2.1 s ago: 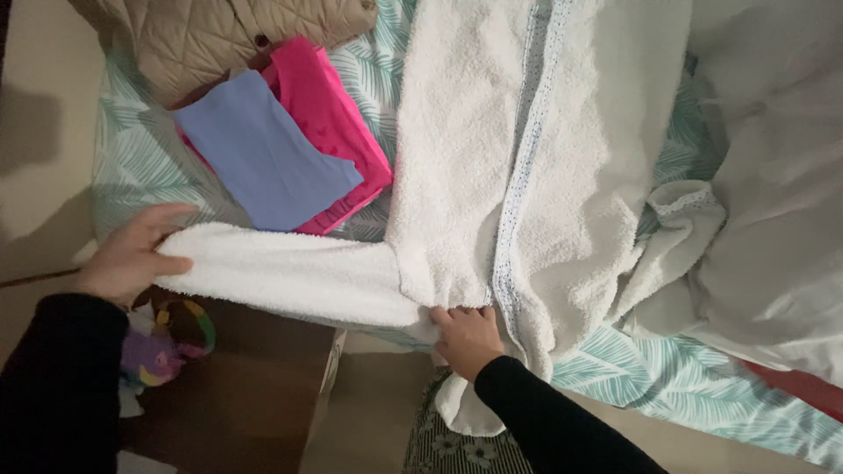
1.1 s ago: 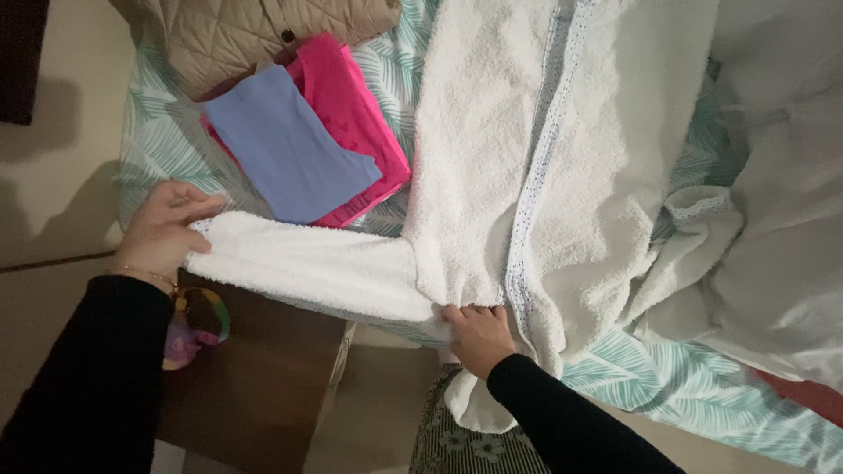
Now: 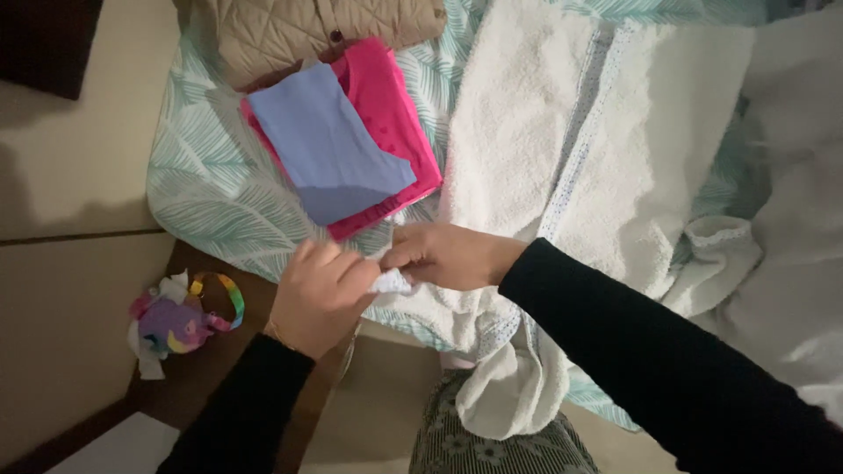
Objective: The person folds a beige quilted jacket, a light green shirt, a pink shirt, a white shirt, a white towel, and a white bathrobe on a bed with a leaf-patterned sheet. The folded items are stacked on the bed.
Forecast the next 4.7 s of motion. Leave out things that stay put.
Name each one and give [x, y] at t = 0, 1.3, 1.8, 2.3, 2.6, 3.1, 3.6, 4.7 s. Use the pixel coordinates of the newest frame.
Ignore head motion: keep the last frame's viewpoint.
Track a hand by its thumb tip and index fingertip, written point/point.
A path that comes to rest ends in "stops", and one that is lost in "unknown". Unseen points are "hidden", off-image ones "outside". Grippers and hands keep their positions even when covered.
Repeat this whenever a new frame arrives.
white hooded bathrobe: [560, 204] [548, 218] [552, 209] [548, 216] [552, 217] [565, 211] [547, 207] [564, 208]
left hand: [377, 277]/[375, 274] [382, 330]/[372, 320] [376, 306]/[375, 305] [323, 261]/[306, 281] [243, 235]/[232, 236] [563, 350]/[554, 320] [493, 321]/[473, 264] [637, 364]/[611, 330]
right hand: [408, 276]/[380, 279] [384, 279]/[379, 264] [380, 294]/[373, 288] [353, 237]/[343, 221] [410, 304]/[408, 291] [570, 300]/[554, 284] [588, 321]/[606, 301] [722, 349]/[786, 342]

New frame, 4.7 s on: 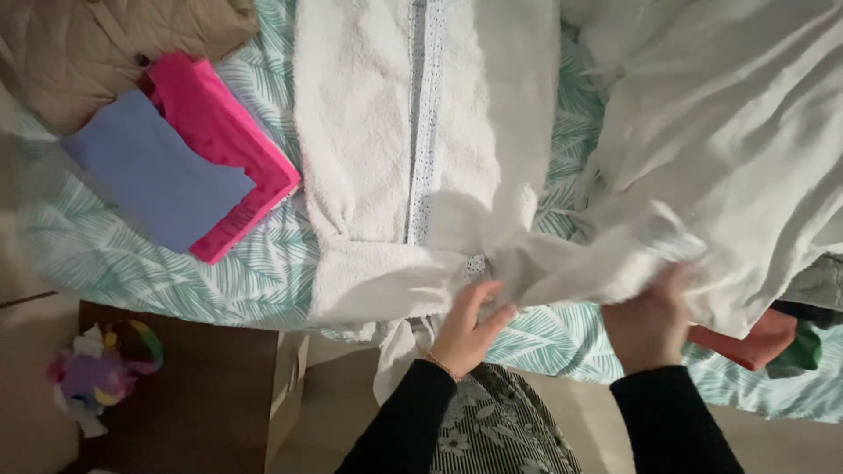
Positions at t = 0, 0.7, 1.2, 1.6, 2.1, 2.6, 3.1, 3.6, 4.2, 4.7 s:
left hand: [513, 314]/[497, 286] [324, 282]/[305, 276] [373, 287]/[375, 252] [384, 352]/[385, 350] [370, 367]/[363, 353] [404, 341]/[408, 310] [367, 325]/[383, 318] [384, 266]/[361, 247] [348, 320]/[376, 307] [348, 296]/[357, 277]
right hand: [595, 280]/[649, 260] [491, 322]/[485, 278] [462, 296]/[449, 258] [467, 358]/[437, 343] [441, 326]/[443, 310] [470, 260]/[446, 273] [452, 328]/[443, 300] [452, 285]/[469, 261] [473, 319]/[452, 305] [502, 275]/[482, 257]

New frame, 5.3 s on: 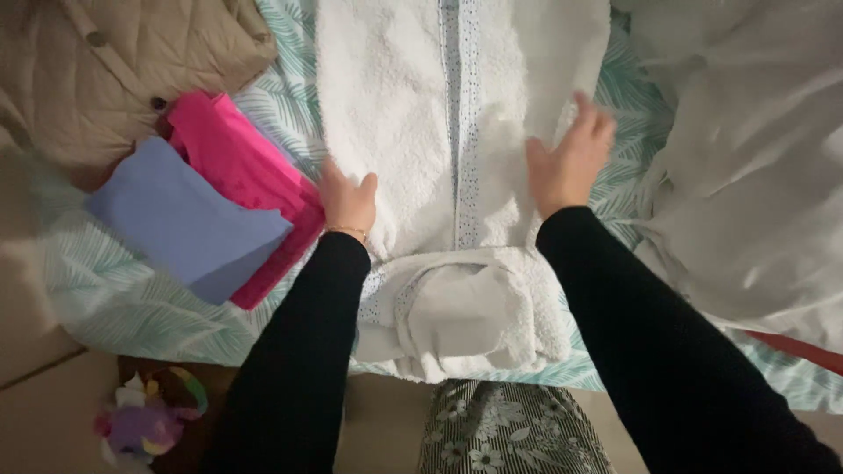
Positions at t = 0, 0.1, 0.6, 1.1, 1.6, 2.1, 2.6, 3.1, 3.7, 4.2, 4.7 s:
white hooded bathrobe: [464, 191] [465, 191] [465, 189] [469, 192] [463, 186] [463, 184] [471, 182] [468, 175] [465, 190] [469, 208] [468, 135]
left hand: [368, 176]/[334, 152] [359, 162]/[326, 141] [425, 187]/[419, 134] [425, 263]/[423, 211] [444, 270]/[436, 245] [392, 176]/[348, 145] [417, 141]/[424, 125] [411, 141]/[428, 28] [377, 261]/[392, 246] [380, 304]/[396, 270] [370, 161]/[371, 167]
right hand: [544, 138]/[576, 91] [548, 130]/[598, 103] [497, 144]/[515, 95] [406, 73]/[433, 53] [420, 53]/[445, 10] [522, 136]/[559, 72] [517, 102]/[511, 78] [506, 104]/[529, 0] [555, 275]/[521, 252] [541, 295]/[513, 276] [546, 147]/[550, 164]

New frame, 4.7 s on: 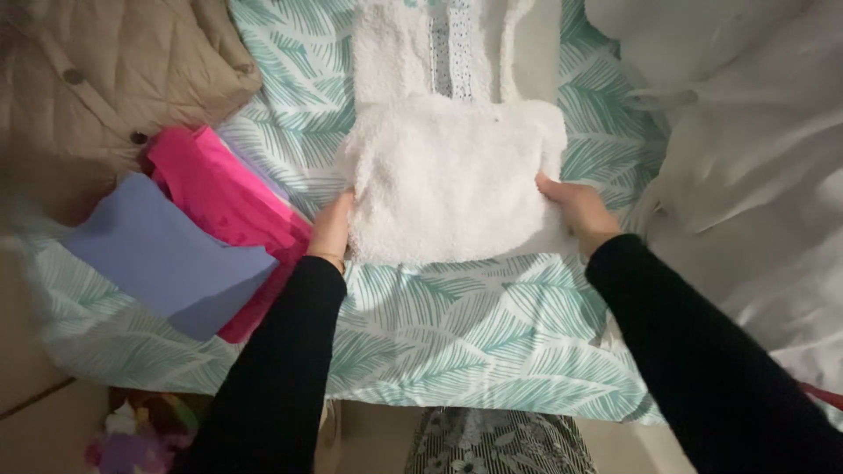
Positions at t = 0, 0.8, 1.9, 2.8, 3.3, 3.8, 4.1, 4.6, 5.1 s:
white hooded bathrobe: [456, 165] [470, 222] [471, 204] outside [3, 71] stops
white camisole top: hidden hidden hidden hidden hidden outside outside outside [543, 443]
left hand: [358, 189]/[360, 193] [378, 295]/[390, 248] [387, 222]/[386, 223] outside [71, 200]/[73, 199] [330, 290]/[325, 280] [464, 334]/[464, 316] [688, 342]/[642, 258] [526, 246]/[564, 235]
right hand: [535, 174]/[541, 188] [595, 257]/[548, 226] [541, 203]/[557, 177] [150, 5]/[179, 9] [276, 104]/[279, 81] [651, 178]/[674, 150] outside [808, 178]/[814, 192] [608, 304]/[594, 262]

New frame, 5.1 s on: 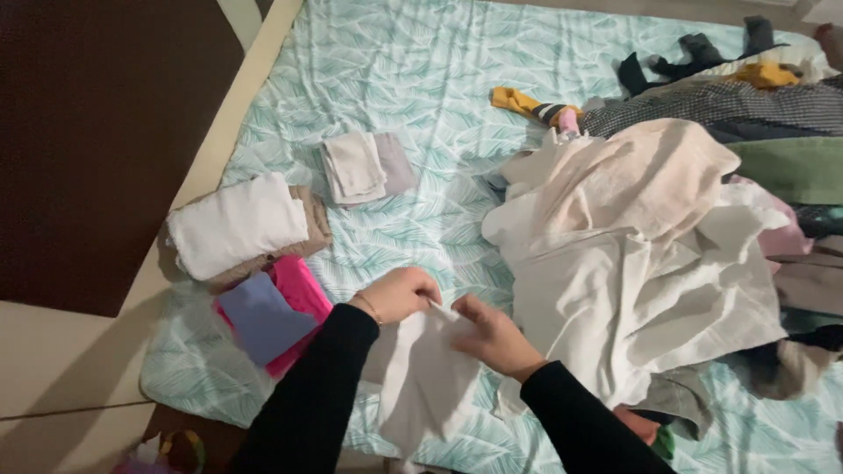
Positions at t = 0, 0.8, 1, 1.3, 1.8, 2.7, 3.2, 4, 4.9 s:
white camisole top: [424, 369] [418, 344] [417, 358] [416, 360] [426, 310] [407, 333] [410, 264] [411, 285] [415, 345]
left hand: [429, 304]/[444, 303] [354, 392]/[360, 393] [351, 408]/[346, 400] [346, 352]/[338, 352] [353, 298]/[346, 288] [301, 322]/[300, 317] [418, 274]/[425, 267] [357, 342]/[369, 326] [391, 355]/[384, 361]
right hand: [458, 332]/[454, 315] [499, 394]/[488, 389] [497, 404]/[494, 397] [487, 332]/[491, 334] [494, 311]/[509, 302] [525, 314]/[528, 321] [442, 309]/[452, 287] [456, 336]/[442, 324] [438, 355]/[443, 351]

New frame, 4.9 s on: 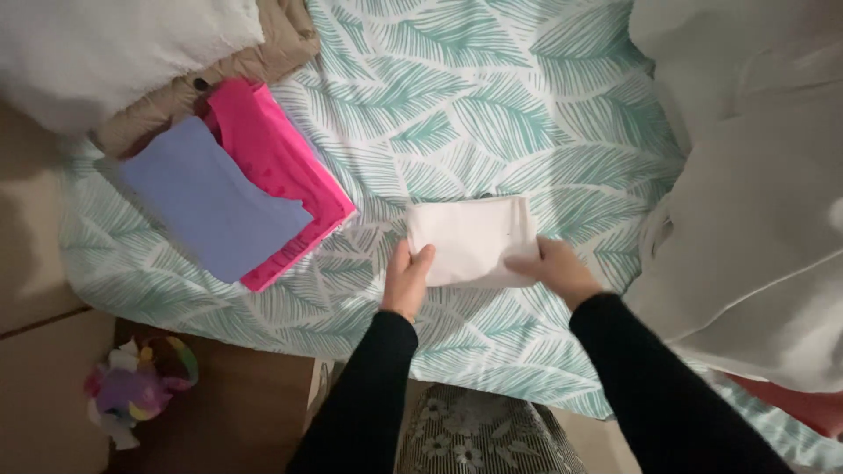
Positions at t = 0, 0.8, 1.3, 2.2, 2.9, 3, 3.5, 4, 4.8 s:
white camisole top: [472, 241] [468, 239] [473, 232] [465, 226] [394, 46] stops
white shirt: [751, 257] [751, 257] [751, 257] [751, 257] [751, 257] [751, 257] [766, 222] [764, 283] outside
left hand: [432, 248]/[420, 253] [425, 238]/[414, 249] [424, 248]/[414, 247] [432, 266]/[412, 244] [360, 161]/[344, 135] [374, 212]/[364, 192] [454, 297]/[451, 279] [592, 334]/[576, 256] [535, 403]/[507, 333]
right hand: [508, 256]/[512, 246] [519, 240]/[536, 243] [540, 210]/[575, 183] [519, 231]/[561, 224] [530, 113]/[551, 85] [585, 144]/[608, 116] outside [738, 273]/[749, 224] unknown

